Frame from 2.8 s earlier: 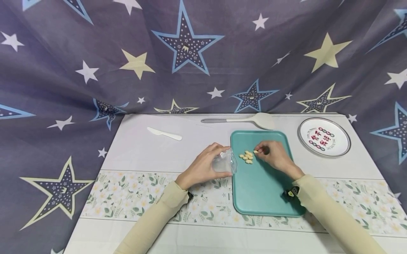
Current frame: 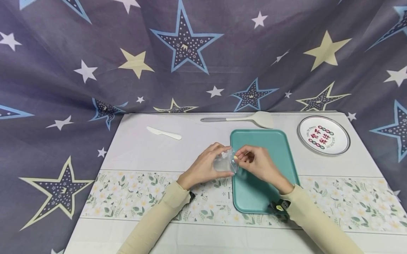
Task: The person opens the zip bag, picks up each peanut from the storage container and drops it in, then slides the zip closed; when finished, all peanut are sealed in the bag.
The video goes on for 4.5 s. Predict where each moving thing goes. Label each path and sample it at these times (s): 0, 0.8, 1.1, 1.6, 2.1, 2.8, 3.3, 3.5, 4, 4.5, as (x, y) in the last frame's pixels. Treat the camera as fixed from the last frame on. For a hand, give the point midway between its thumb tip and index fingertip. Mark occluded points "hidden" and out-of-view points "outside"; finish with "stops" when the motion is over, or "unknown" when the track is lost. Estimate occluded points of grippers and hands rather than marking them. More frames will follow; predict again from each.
right hand: (231, 159) (234, 156) (240, 151) (250, 148) (247, 149) (244, 149) (244, 150) (244, 149) (246, 148) (242, 154)

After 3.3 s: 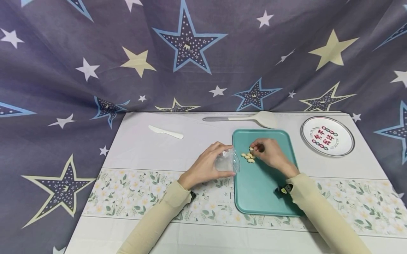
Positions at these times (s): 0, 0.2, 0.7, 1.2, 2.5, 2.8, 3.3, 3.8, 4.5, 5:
peanut in shell: (251, 149) (251, 149) (252, 148) (249, 153) (238, 157) hidden hidden hidden hidden hidden
right hand: (247, 150) (247, 149) (248, 149) (245, 154) (233, 158) (235, 156) (248, 151) (251, 153) (246, 155) (246, 155)

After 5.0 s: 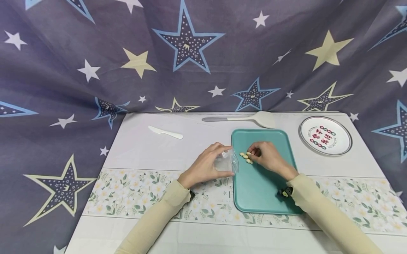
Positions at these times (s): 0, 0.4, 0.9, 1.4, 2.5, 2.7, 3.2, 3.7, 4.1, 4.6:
peanut in shell: (249, 153) (249, 154) (245, 154) (238, 157) hidden hidden hidden hidden hidden hidden
right hand: (245, 155) (245, 154) (241, 155) (234, 159) (236, 156) (239, 155) (244, 158) stops

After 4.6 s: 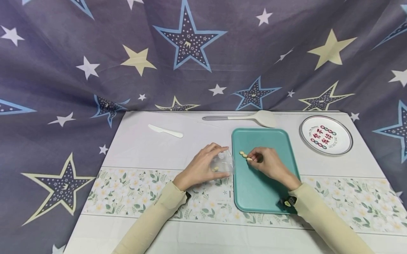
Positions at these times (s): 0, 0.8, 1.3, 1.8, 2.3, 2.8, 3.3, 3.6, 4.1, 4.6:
peanut in shell: (249, 159) (247, 158) (240, 158) (235, 160) hidden hidden hidden hidden hidden hidden
right hand: (244, 160) (243, 159) (235, 159) (229, 160) (229, 160) (237, 152) (246, 148) (247, 151) (239, 153) (238, 154)

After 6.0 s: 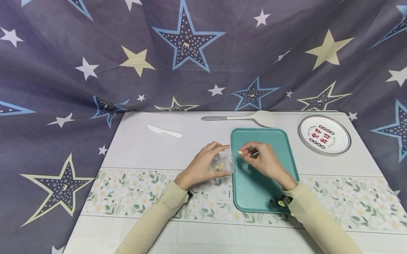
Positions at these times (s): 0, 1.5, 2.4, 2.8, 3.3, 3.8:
left hand: (226, 159) (227, 159) (227, 157) (226, 155) (220, 143) (216, 140)
right hand: (237, 153) (230, 156) (231, 152) (228, 153) (226, 154) (223, 152)

